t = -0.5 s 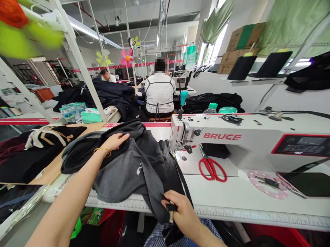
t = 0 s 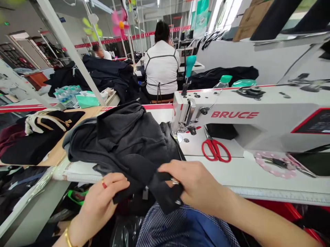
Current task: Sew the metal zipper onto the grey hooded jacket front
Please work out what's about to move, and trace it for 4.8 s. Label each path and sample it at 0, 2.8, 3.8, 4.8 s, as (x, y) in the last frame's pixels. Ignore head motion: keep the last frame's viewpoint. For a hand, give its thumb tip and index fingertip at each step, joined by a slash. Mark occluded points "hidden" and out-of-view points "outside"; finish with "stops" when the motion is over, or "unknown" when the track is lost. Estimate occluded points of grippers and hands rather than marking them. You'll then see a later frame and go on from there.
grey hooded jacket: (126, 148) (135, 146) (152, 137) (152, 139)
metal zipper with black tape: (178, 150) (181, 174) (183, 164) (181, 158)
right hand: (167, 177)/(161, 176) (191, 229)/(183, 225) (191, 191)/(186, 194) (187, 177)/(184, 178)

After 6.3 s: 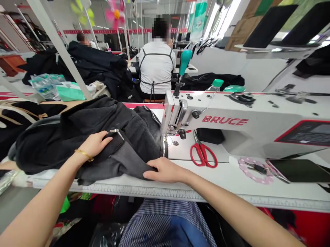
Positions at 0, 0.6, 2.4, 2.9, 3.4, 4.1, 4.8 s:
grey hooded jacket: (98, 141) (93, 171) (75, 181) (85, 169) (75, 182) (54, 194) (90, 184)
metal zipper with black tape: (119, 133) (86, 226) (101, 224) outside outside outside (145, 224)
left hand: (112, 139)/(107, 142) outside outside outside outside outside outside
right hand: (145, 173)/(153, 177) (81, 240)/outside outside outside outside outside outside

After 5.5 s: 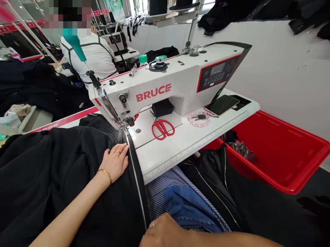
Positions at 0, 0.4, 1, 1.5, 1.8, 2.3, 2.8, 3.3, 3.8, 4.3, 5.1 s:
grey hooded jacket: (72, 178) (81, 170) (88, 155) (87, 160) (87, 160) (91, 150) (92, 150) (89, 151) (77, 150) (55, 164) (59, 160)
metal zipper with black tape: (137, 180) (140, 174) (137, 166) (137, 170) (138, 168) (136, 159) (134, 157) (135, 157) (133, 151) (133, 152) (128, 150)
left hand: (126, 155)/(129, 147) (125, 157)/(131, 151) (122, 144)/(129, 143) (129, 167)/(131, 156) (126, 168)/(137, 159) (122, 149)/(129, 144) (128, 165)/(137, 155) (127, 156)/(134, 150) (124, 138)/(126, 137) (125, 157)/(128, 146) (132, 158)/(132, 164)
right hand: outside outside/(166, 242) (144, 222)/(151, 217) (143, 213)/(144, 218) (148, 207)/(149, 211) (143, 182)/(144, 184) (140, 181)/(142, 183) (140, 169)/(139, 171) (136, 147)/(132, 149) (137, 151)/(130, 151) (132, 157)/(131, 156)

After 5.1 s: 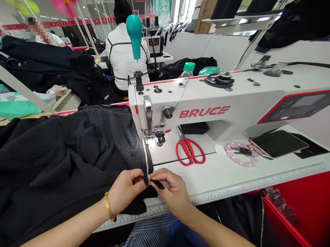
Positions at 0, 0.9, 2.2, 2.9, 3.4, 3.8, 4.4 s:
grey hooded jacket: (75, 161) (95, 156) (96, 148) (98, 147) (99, 145) (104, 145) (98, 149)
metal zipper with black tape: (148, 168) (153, 163) (146, 165) (149, 175) (151, 170) stops
left hand: (151, 181)/(148, 186) (150, 175)/(145, 183) (132, 134)/(133, 137) (142, 149)/(142, 146) (138, 144)/(140, 146) (137, 144)/(139, 147) (148, 195)/(154, 185)
right hand: (152, 182)/(152, 180) (162, 181)/(156, 182) (150, 194)/(153, 187) (148, 163)/(149, 157) (151, 155)/(153, 152) (152, 153)/(153, 151) (160, 164)/(150, 163)

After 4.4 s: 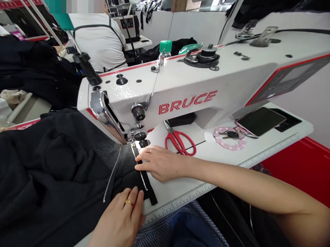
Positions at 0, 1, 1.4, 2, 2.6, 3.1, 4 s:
grey hooded jacket: (62, 172) (65, 172) (69, 171) (71, 168) (70, 177) (71, 179) (62, 159)
metal zipper with black tape: (141, 175) (142, 165) (137, 167) (137, 155) (137, 158) (137, 157) (135, 153)
left hand: (136, 211)/(144, 195) (128, 191)/(136, 182) (128, 193)/(137, 185) (132, 171)/(135, 165) (130, 184)/(131, 181) (135, 173)/(139, 170) (130, 159)/(132, 158)
right hand: (148, 169)/(137, 169) (144, 167)/(140, 169) (143, 180)/(143, 180) (143, 160)/(144, 163) (147, 170)/(147, 173) (146, 172)/(146, 174) (144, 158)/(146, 163)

